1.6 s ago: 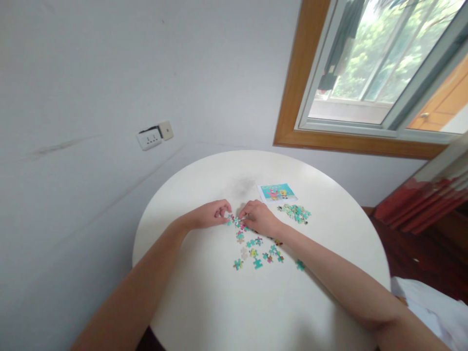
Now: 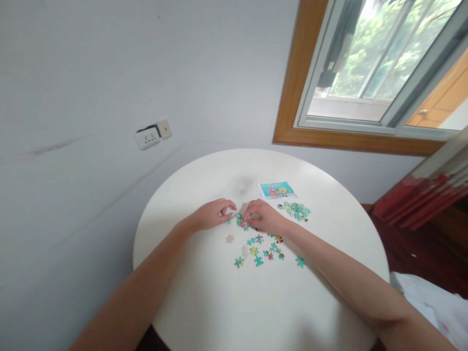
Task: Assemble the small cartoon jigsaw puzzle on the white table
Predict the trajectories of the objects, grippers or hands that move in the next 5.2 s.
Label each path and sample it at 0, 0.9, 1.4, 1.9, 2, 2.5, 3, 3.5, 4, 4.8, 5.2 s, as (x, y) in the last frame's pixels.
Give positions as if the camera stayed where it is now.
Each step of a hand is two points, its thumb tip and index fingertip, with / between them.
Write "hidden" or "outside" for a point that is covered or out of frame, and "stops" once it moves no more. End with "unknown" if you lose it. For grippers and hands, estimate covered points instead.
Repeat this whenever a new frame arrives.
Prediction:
left hand: (233, 216)/(234, 212) (241, 218)/(241, 213) (243, 220)/(245, 215) (244, 223)/(246, 218) (244, 227)/(245, 223) (260, 271)/(260, 253) (252, 263)/(258, 249) (246, 249)/(254, 248) (245, 249)/(254, 247) (255, 262)/(257, 252) (253, 256)/(257, 251)
right hand: (247, 221)/(243, 223) (254, 219)/(250, 220) (259, 224)/(255, 223) (268, 218)/(262, 222) (271, 227)/(266, 231) (280, 236)/(272, 236) (264, 269)/(259, 260) (264, 261)/(261, 261) (263, 260)/(258, 257) (264, 256)/(261, 257) (263, 256)/(261, 253)

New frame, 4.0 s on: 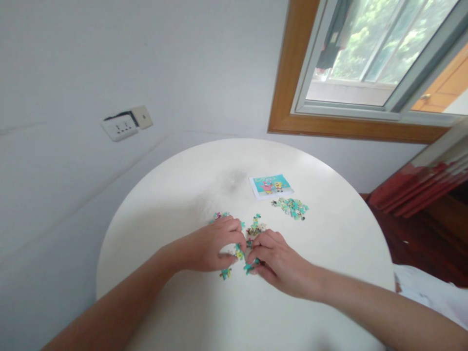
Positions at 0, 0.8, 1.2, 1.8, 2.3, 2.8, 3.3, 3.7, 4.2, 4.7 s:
teal edge jigsaw piece: (249, 267) (248, 262) (248, 261) (247, 260) (248, 261) (277, 209) hidden hidden hidden hidden
left hand: (232, 257)/(243, 255) (245, 272)/(246, 260) (242, 265)/(247, 259) (242, 265)/(243, 253) (246, 264)/(245, 262) (246, 237)/(250, 231) (234, 220)/(240, 217) (244, 235)/(252, 231) (235, 224)/(243, 223) (229, 220)/(239, 219)
right hand: (254, 270)/(247, 266) (254, 265)/(251, 266) (254, 265)/(251, 261) (252, 268)/(246, 258) (254, 265)/(251, 261) (279, 211)/(278, 214) (292, 198)/(288, 199) (272, 229)/(261, 221) (269, 229)/(261, 224) (268, 228)/(266, 229)

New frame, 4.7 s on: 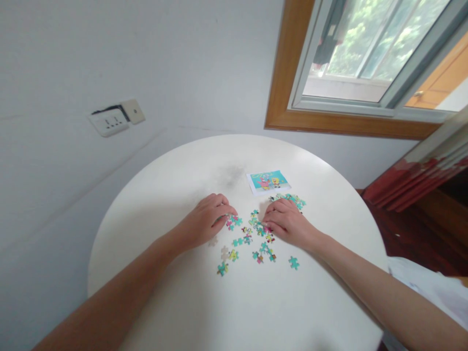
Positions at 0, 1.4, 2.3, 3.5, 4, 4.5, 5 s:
teal jigsaw piece: (294, 262) (294, 262) (294, 262) (294, 262) (291, 261) (264, 244) hidden
teal and yellow jigsaw piece: (222, 268) (222, 268) (222, 268) (227, 265) (234, 229) (231, 237) (231, 237)
yellow-green jigsaw piece: (233, 255) (233, 255) (233, 255) (235, 255) (240, 236) stops
left hand: (226, 216)/(236, 216) (233, 223)/(240, 222) (233, 223)/(239, 222) (220, 267)/(232, 254) (228, 230)/(231, 225) (217, 225)/(219, 219) (219, 237)/(226, 232)
right hand: (266, 224)/(263, 225) (269, 226)/(254, 220) (272, 235)/(267, 235) (273, 236)/(267, 237) (300, 260)/(294, 263) (269, 243)/(261, 242) (262, 238)/(251, 235)

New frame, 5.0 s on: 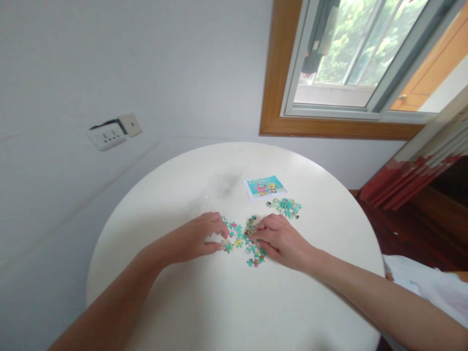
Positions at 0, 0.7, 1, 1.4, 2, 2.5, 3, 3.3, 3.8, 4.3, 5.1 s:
pink jigsaw piece with beige back: (212, 250) (212, 250) (212, 250) (212, 250) (219, 241) (222, 233) (226, 238) stops
left hand: (218, 245)/(226, 240) (228, 233)/(228, 237) (231, 231)/(233, 232) (213, 242)/(218, 235) (219, 245)/(225, 239) (223, 234)/(223, 240) (206, 219)/(214, 214) (208, 227)/(220, 217) (209, 233)/(218, 228) (215, 221)/(226, 215) (224, 228)/(235, 225)
right hand: (261, 243)/(250, 241) (269, 233)/(257, 231) (267, 233)/(257, 230) (268, 231)/(257, 228) (269, 230)/(257, 227) (268, 230)/(258, 226) (272, 231)/(261, 224) (267, 256)/(262, 230) (261, 251)/(256, 230) (267, 236)/(258, 229) (271, 226)/(257, 221)

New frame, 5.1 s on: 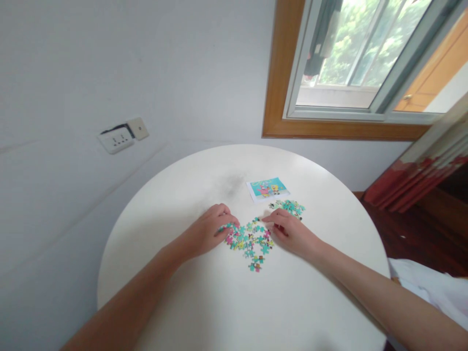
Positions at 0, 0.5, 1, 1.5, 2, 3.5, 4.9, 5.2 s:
pale green jigsaw piece: hidden hidden hidden hidden (253, 229) (253, 232) (289, 202) hidden
left hand: (228, 229)/(239, 226) (244, 232)/(252, 229) (237, 226)/(248, 222) (231, 221)/(241, 217) (228, 217)/(239, 214) stops
right hand: (274, 227)/(261, 223) (275, 231)/(261, 227) (270, 236)/(255, 231) (268, 236)/(252, 227) (258, 232)/(252, 224) (258, 234)/(255, 235) (292, 200)/(291, 202) (292, 195)/(288, 196)

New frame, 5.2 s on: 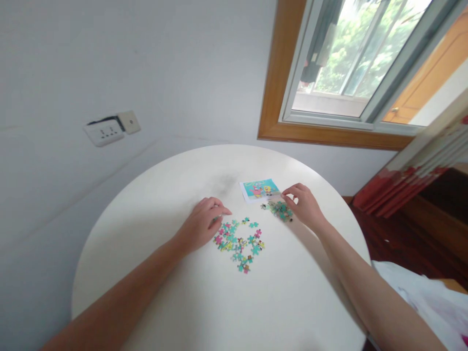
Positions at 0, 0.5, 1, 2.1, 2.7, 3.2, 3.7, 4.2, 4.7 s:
yellow and black jigsaw piece: (260, 245) (260, 245) (260, 245) (258, 247) hidden hidden (247, 253) (260, 247) (255, 247)
left hand: (218, 217)/(230, 216) (218, 217)/(229, 215) (218, 217)/(229, 215) (218, 217)/(229, 215) (219, 217)/(229, 215) (217, 216)/(229, 215) (217, 217)/(228, 214) (217, 216)/(226, 215) (216, 237)/(222, 234)
right hand: (284, 197)/(280, 198) (261, 227)/(255, 228) (258, 240)/(250, 237) (258, 251)/(256, 249) (249, 247)/(243, 249) (253, 254)/(249, 255) (248, 256)/(247, 256) (261, 241)/(256, 246) (260, 243)/(257, 249)

